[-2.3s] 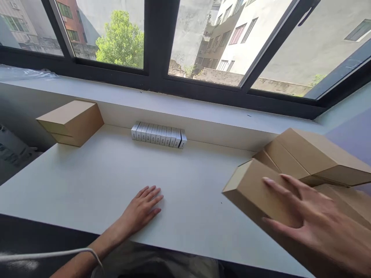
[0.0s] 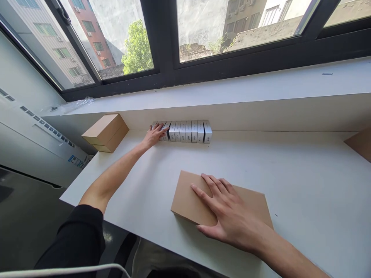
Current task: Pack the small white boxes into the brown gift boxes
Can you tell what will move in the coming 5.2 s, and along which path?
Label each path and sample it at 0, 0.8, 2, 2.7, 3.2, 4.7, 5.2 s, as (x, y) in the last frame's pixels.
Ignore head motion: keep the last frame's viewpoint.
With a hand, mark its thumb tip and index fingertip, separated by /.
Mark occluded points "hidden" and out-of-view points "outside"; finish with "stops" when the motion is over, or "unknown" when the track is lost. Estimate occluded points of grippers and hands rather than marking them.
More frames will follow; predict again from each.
left hand: (165, 134)/(169, 129) (185, 128)/(175, 129) (192, 132)/(183, 130) (194, 133)/(182, 127) (193, 133)/(182, 125) (192, 136)/(201, 127) (152, 199)/(157, 205)
right hand: (199, 223)/(192, 186) (200, 225)/(193, 186) (198, 226)/(192, 187) (198, 227)/(191, 188) (199, 226)/(192, 188) (200, 226)/(192, 187) (186, 198)/(181, 179)

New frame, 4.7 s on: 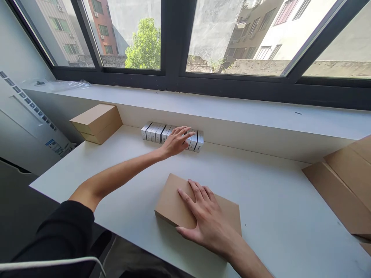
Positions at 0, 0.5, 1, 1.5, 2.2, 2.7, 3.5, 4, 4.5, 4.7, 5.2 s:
brown gift box with hinged lid: (197, 210) (197, 210) (180, 208) (175, 204) (176, 209) (203, 208) (182, 199) (182, 206) (182, 206) (182, 205) (180, 202)
small white box: (200, 141) (200, 141) (200, 141) (200, 141) (200, 141) (200, 141) (200, 141) (200, 142) (225, 136) (219, 147) (177, 203)
left hand: (186, 141)/(195, 135) (138, 197)/(141, 202) (146, 195)/(138, 200) (146, 195)/(135, 198) (144, 196)/(147, 187) (153, 235)/(149, 194) (167, 150)/(166, 151) (173, 151)/(174, 151) stops
right hand: (180, 226)/(178, 190) (174, 199)/(172, 181) (210, 219)/(215, 235) (208, 213)/(207, 223) (203, 211)/(200, 211) (214, 246)/(214, 255) (209, 144)/(210, 146) (202, 143)/(205, 140) (231, 136)/(235, 134) (229, 161)/(231, 144) (198, 219)/(186, 211)

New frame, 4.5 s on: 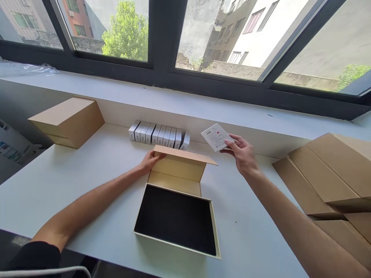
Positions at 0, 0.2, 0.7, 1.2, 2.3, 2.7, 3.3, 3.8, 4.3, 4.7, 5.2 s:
brown gift box with hinged lid: (177, 210) (176, 209) (173, 207) (173, 207) (178, 213) (176, 213) (173, 210) (174, 214) (179, 216) (179, 214) (180, 222)
small white box: (217, 137) (218, 153) (176, 219) (185, 230) (193, 238) (193, 238) (193, 238) (193, 238) (193, 238) (193, 238) hidden
small white box: (185, 140) (185, 140) (185, 140) (185, 140) (189, 141) (213, 144) (189, 236) (196, 240) (201, 241) stops
small white box: (178, 138) (178, 138) (178, 138) (178, 138) (178, 138) (178, 138) (178, 138) (178, 138) (180, 138) (196, 134) (194, 177)
left hand: (166, 154)/(166, 152) (165, 154)/(165, 152) (164, 154)/(164, 151) (164, 154)/(164, 151) (167, 155)/(167, 153) (166, 156)/(166, 154) (165, 157)/(164, 154) (166, 156)/(165, 153) (166, 154)/(166, 151) (166, 156)/(167, 154) (185, 178)/(191, 160)
right hand: (225, 138)/(226, 135) (229, 168)/(233, 150) (203, 235)/(190, 227) (208, 271)/(204, 251) (186, 142)/(189, 136) (219, 143)/(219, 137) (184, 231)/(175, 216) (182, 248)/(171, 223) (173, 138)/(179, 132) (201, 129)/(202, 130) (196, 161)/(191, 157)

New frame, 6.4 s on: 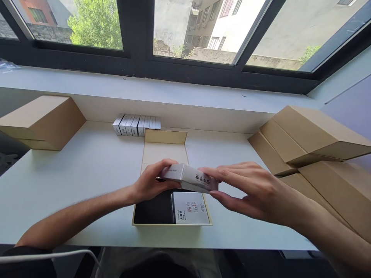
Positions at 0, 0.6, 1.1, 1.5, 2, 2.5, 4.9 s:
small white box: (189, 177) (189, 188) (189, 186) (188, 177) (182, 170) (188, 172) (172, 145)
left hand: (182, 187)/(180, 171) (181, 190)/(182, 180) (183, 199)/(181, 179) (181, 189)/(177, 174) (180, 180)/(176, 166) (179, 184)/(175, 167) (167, 157)/(162, 147)
right hand: (210, 187)/(199, 174) (207, 194)/(203, 189) (204, 186)/(204, 193) (198, 169)/(193, 178) (192, 173)/(191, 162) (217, 172)/(220, 155) (226, 200)/(207, 185)

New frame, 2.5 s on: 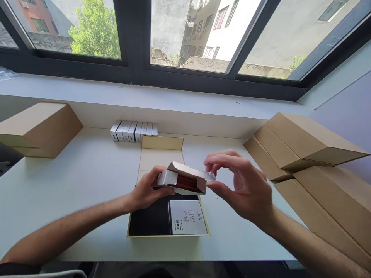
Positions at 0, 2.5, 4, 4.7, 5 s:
brown gift box with hinged lid: (166, 205) (166, 205) (166, 205) (160, 205) (157, 205)
small white box: (182, 179) (164, 152) (171, 164) (172, 164) (180, 176)
left hand: (173, 192)/(170, 174) (161, 164)/(157, 154) (165, 178)/(161, 163) (166, 177)/(162, 164) (171, 188)/(167, 172)
right hand: (209, 180)/(210, 163) (219, 209)/(200, 193) (228, 197)/(234, 212) unknown

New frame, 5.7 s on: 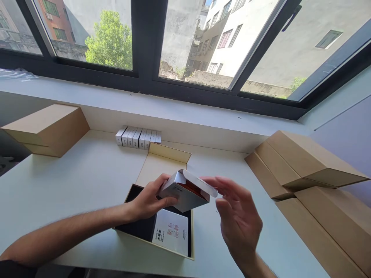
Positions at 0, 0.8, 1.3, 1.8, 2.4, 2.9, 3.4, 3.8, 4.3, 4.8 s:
brown gift box with hinged lid: (159, 212) (159, 212) (159, 212) (164, 209) (163, 207) (173, 217) (197, 232) (200, 234) (196, 238) (195, 239)
small white box: (185, 191) (181, 189) (178, 191) (139, 210) (145, 213) (182, 245) stops
small white box: (158, 137) (158, 137) (158, 137) (158, 137) (158, 137) (158, 137) (157, 140) (167, 157) (190, 222) (185, 236)
left hand: (178, 200)/(175, 186) (176, 198)/(175, 180) (173, 196)/(174, 176) (143, 206)/(145, 200) (152, 197)/(142, 197) (154, 176)/(151, 177) (156, 148)/(160, 140) (166, 157)/(169, 154) (171, 236)/(189, 241) (175, 238)/(184, 210)
right hand: (215, 199)/(213, 180) (201, 192)/(192, 182) (198, 205)/(190, 183) (179, 232)/(171, 218) (171, 230)/(166, 223) (188, 229)/(181, 229) (213, 256)/(204, 248) (216, 254)/(206, 248) (213, 256)/(203, 249) (211, 256)/(204, 252)

